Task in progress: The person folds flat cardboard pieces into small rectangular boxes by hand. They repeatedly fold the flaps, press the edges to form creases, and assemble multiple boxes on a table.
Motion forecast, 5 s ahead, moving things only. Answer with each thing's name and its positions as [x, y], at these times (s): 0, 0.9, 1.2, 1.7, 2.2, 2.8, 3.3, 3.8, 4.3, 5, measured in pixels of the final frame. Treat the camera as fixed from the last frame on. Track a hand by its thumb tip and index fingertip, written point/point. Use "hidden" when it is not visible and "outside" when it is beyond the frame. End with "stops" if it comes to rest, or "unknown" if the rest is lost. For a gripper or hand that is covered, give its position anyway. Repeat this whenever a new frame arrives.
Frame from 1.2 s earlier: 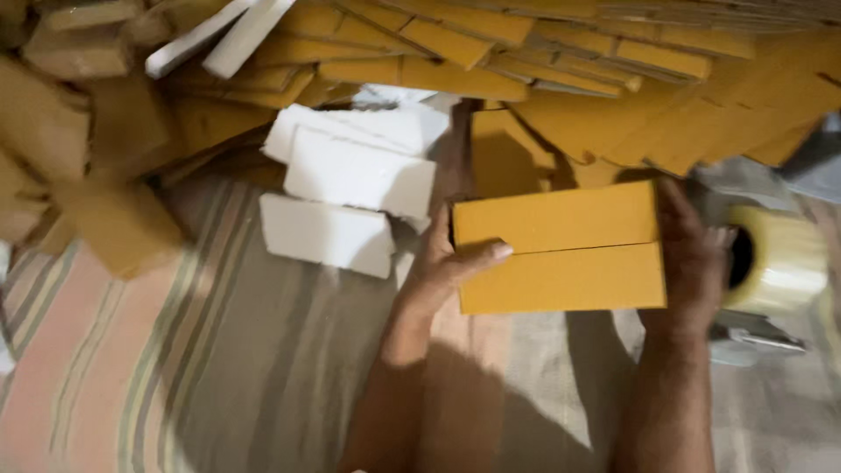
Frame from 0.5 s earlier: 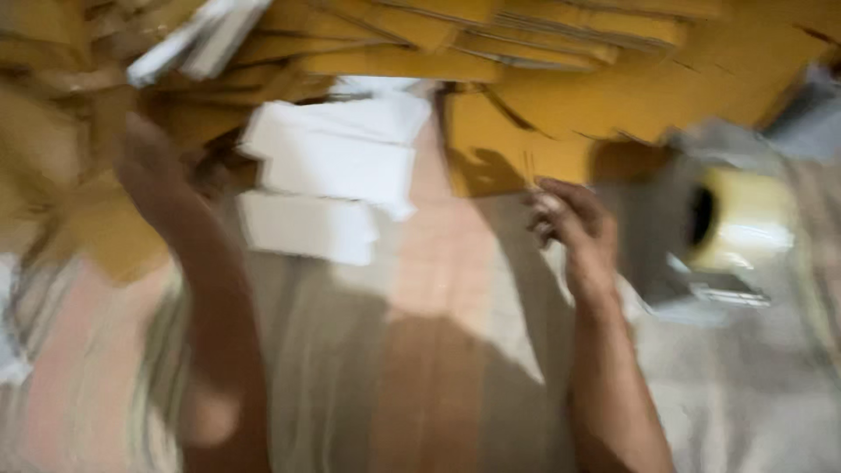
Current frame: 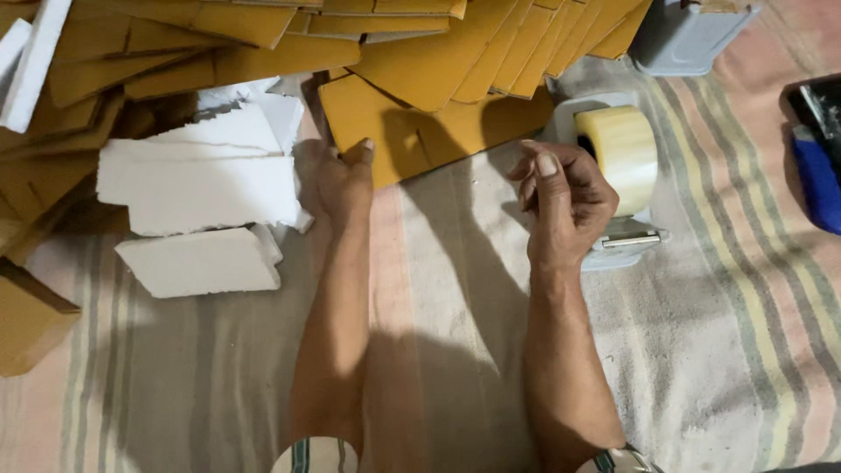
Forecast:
yellow foldable cardboard box: [431, 127] [434, 320] [464, 344] [479, 312] [444, 293] [450, 301] [444, 300] [434, 301] [448, 295] [458, 295]
left hand: [371, 132]/[346, 138] [227, 415]/[272, 365] [319, 421]/[357, 333] outside/[457, 402] [361, 448]/[283, 313] [350, 367]/[362, 364] [371, 360]/[370, 317] [364, 382]/[353, 300] [475, 279]/[456, 262] [396, 315]/[354, 264]
right hand: [547, 154]/[532, 149] [595, 339]/[533, 280] [540, 365]/[521, 287] [591, 253]/[526, 212] [593, 411]/[545, 260] [500, 355]/[488, 318] [481, 332]/[499, 273] [419, 320]/[450, 251] [485, 296]/[498, 267] [469, 297]/[473, 269]

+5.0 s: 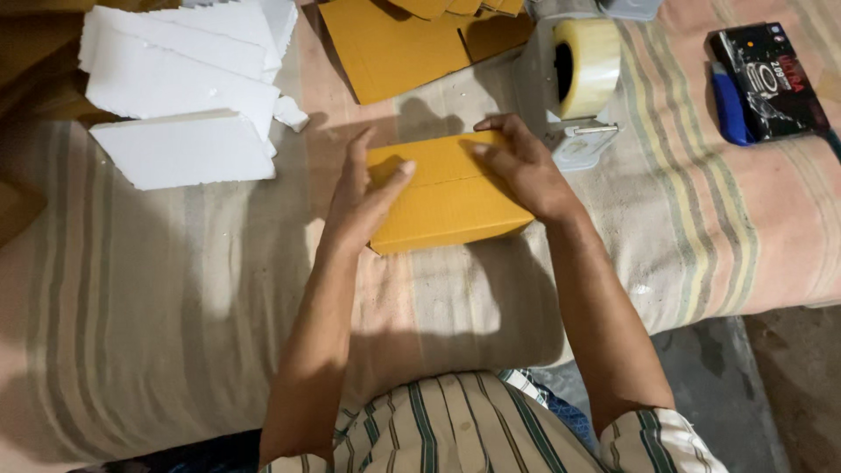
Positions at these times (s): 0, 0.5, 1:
yellow foldable cardboard box: [447, 192] [439, 221] [438, 220]
left hand: [414, 159]/[374, 124] [409, 212]/[393, 172] [421, 202]/[418, 181]
right hand: [476, 145]/[477, 129] [430, 212]/[440, 162] [440, 212]/[448, 169]

